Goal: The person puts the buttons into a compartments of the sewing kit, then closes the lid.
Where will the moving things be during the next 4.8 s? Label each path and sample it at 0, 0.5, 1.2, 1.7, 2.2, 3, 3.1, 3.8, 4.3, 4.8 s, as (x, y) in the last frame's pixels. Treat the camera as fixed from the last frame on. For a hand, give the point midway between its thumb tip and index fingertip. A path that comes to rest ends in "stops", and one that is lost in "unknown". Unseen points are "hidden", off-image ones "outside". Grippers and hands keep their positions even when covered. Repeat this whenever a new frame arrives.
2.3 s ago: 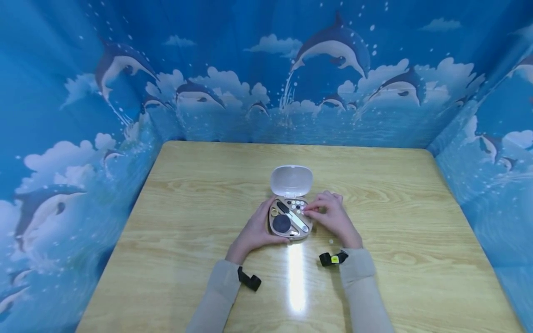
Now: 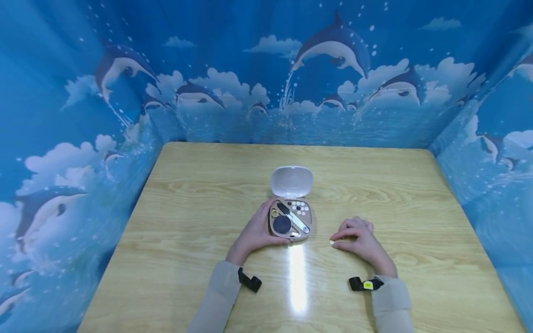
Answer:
pale yellow button: (331, 242) (331, 242) (331, 236) (330, 231) (326, 223) (310, 212) (310, 212) (307, 208) stops
right hand: (333, 243) (332, 242) (332, 237) (332, 233) (328, 225) (312, 213) (310, 212) (307, 214) (309, 211) (323, 209)

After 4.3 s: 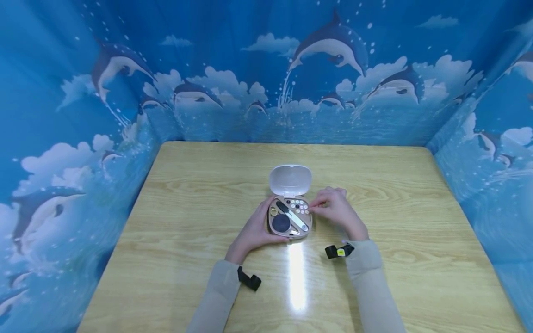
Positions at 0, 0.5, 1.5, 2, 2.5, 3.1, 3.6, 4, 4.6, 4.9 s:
pink button: (343, 241) (343, 241) (343, 241) (342, 241) (341, 239) (338, 235) (334, 232) (327, 226) (312, 215) (307, 213)
right hand: (308, 210) (322, 207) (342, 238) (342, 241) (343, 240) (340, 236) (336, 233) (329, 226) (314, 215) (308, 214)

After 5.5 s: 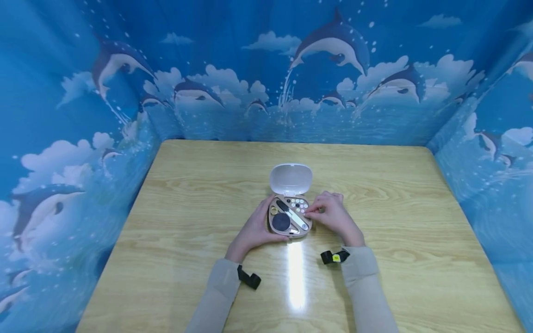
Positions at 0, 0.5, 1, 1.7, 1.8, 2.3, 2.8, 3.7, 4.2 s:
white hinged sewing kit lid: (291, 179) (291, 179) (291, 179) (291, 179) (291, 179) (291, 179) (291, 186) (290, 212) (290, 213)
right hand: (304, 215) (304, 212) (321, 183) (317, 165) (315, 164) (309, 168) (306, 180) (294, 220) (294, 222)

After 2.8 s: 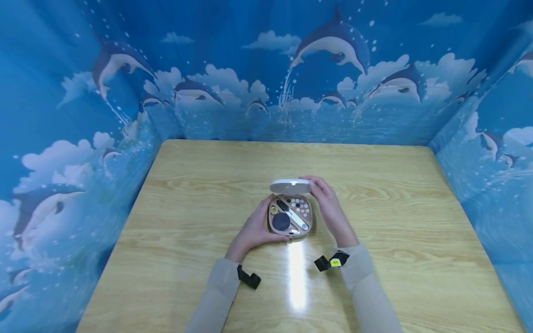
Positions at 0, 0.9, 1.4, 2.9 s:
white hinged sewing kit lid: (291, 186) (290, 212) stops
right hand: (306, 180) (294, 220) stops

